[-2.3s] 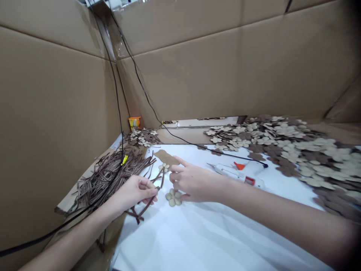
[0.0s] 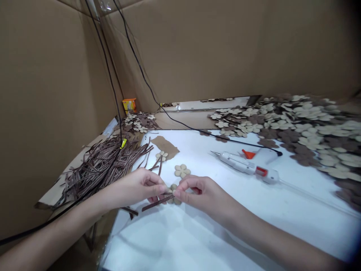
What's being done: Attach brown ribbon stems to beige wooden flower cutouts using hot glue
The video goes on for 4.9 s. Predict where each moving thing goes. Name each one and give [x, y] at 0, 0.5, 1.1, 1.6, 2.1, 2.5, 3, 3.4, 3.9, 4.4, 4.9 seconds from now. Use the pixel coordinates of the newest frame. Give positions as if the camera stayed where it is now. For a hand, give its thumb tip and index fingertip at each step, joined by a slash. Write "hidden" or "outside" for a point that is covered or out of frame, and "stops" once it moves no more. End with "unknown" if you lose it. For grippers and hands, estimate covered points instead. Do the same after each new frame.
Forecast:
folded brown ribbon: [159, 200] [159, 200] [167, 191] [163, 189] [164, 192] [165, 192] stops
right hand: [173, 192]/[178, 198] [175, 188]/[178, 196] [176, 187]/[180, 197] [177, 189]/[179, 197] [179, 192]/[179, 199] [180, 193]/[180, 199] [179, 194]/[179, 199] [182, 195]/[181, 199] [182, 195]/[181, 200] [184, 190]/[180, 190] [192, 205]/[178, 196]

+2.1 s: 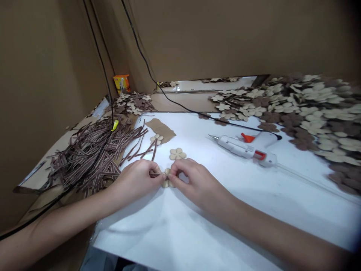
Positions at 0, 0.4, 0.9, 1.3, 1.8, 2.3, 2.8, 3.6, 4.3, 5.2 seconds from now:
folded brown ribbon: [157, 175] [158, 175] [158, 177] [159, 176] [160, 176] [160, 177] [159, 176] [159, 184] [159, 182] [162, 189]
left hand: [163, 176]/[159, 183] [164, 177]/[158, 184] [163, 178]/[159, 184] [165, 177]/[157, 184] [166, 177]/[156, 185] [166, 177]/[157, 185] [166, 176]/[158, 185] [163, 178]/[153, 188] [160, 180]/[150, 190] [162, 183]/[156, 195]
right hand: [173, 175]/[173, 182] [174, 176]/[173, 182] [173, 177]/[172, 182] [175, 177]/[174, 182] [176, 178]/[175, 182] [179, 173]/[175, 173] [186, 187]/[172, 179] [189, 185]/[172, 179] [189, 186]/[168, 178] [193, 186]/[170, 177]

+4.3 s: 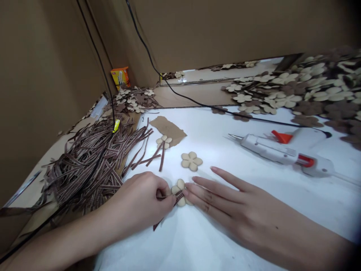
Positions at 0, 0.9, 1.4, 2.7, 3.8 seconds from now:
folded brown ribbon: [171, 200] [176, 210] [174, 211] [177, 204] [169, 193]
left hand: [172, 196]/[160, 209] [173, 200]/[167, 216] [173, 198]/[164, 213] [180, 204]/[165, 215] [178, 199]/[161, 201]
right hand: [213, 210]/[182, 196] [217, 207]/[185, 193] [217, 214]/[186, 194] [218, 218]/[186, 192] [213, 219]/[186, 193]

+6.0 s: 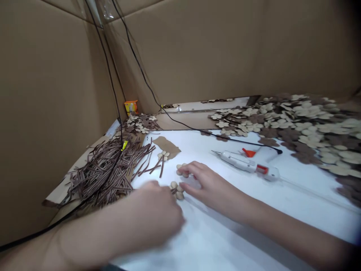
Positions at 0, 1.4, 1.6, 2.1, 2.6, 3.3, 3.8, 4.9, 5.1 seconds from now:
folded brown ribbon: [173, 192] [168, 197] [165, 195] [178, 218] [171, 207] [169, 202] [158, 198] [164, 197] [165, 197]
beige flower cutout: [177, 190] [180, 198] [182, 194] hidden hidden [176, 190] [165, 177] [169, 178] [169, 178]
folded brown ribbon: hidden hidden hidden hidden hidden [125, 133] [159, 158] [203, 162] [202, 161]
right hand: [182, 183]/[178, 177] [183, 194]/[183, 182] [195, 166]/[191, 163] [146, 153]/[141, 154] [136, 152]/[139, 152] [122, 117]/[127, 122] [163, 147]/[157, 152] [196, 149]/[191, 155] [196, 146]/[190, 152]

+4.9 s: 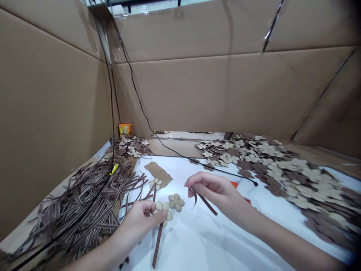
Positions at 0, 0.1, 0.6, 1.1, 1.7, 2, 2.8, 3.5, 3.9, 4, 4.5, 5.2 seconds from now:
folded brown ribbon: [159, 237] [160, 237] [146, 249] [139, 269] stops
beige flower cutout: [163, 212] [164, 212] [159, 230] [158, 235] stops
folded brown ribbon: [198, 196] [197, 194] [192, 200] [187, 202] [198, 198] [196, 208] [196, 228] [190, 220] [189, 220] [187, 217] stops
left hand: [174, 212]/[167, 216] [173, 212]/[167, 219] [165, 213]/[152, 239] [166, 201]/[166, 203] [193, 192]/[193, 199] [194, 198]/[190, 214] [189, 211]/[189, 223] [195, 209]/[197, 220] [195, 209]/[197, 219] [196, 210]/[196, 221] [195, 209]/[193, 220] [190, 202]/[190, 211]
right hand: [191, 181]/[186, 187] [191, 179]/[185, 184] [186, 186]/[187, 190] [184, 187]/[180, 191] [190, 182]/[183, 188] [187, 188]/[177, 189] [186, 203]/[190, 209] [187, 198]/[188, 194] [185, 199]/[187, 205] [184, 195]/[186, 204] [186, 193]/[187, 207] [187, 191]/[187, 199]

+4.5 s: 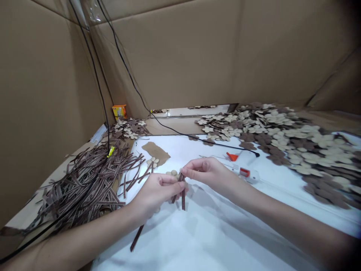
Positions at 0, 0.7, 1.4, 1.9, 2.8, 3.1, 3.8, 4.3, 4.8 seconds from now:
folded brown ribbon: [182, 190] [182, 188] [183, 191] [181, 188] [179, 185] [181, 186] [160, 185] [166, 194] [168, 193]
beige flower cutout: [173, 175] [173, 175] [173, 175] [173, 175] hidden hidden [178, 182] [182, 186] [182, 185]
left hand: [190, 183]/[188, 193] [184, 177]/[185, 185] [187, 174]/[187, 187] [185, 174]/[188, 182] [184, 171]/[184, 178] [187, 173]/[183, 181] [174, 174]/[165, 186] [183, 182]/[176, 191] [182, 181]/[178, 190]
right hand: [180, 169]/[182, 181] [180, 167]/[182, 174] [182, 168]/[184, 180] [182, 167]/[181, 177] [182, 166]/[182, 176] [184, 168]/[183, 176] [183, 189]/[183, 182] [181, 177]/[180, 182] [182, 179]/[182, 184]

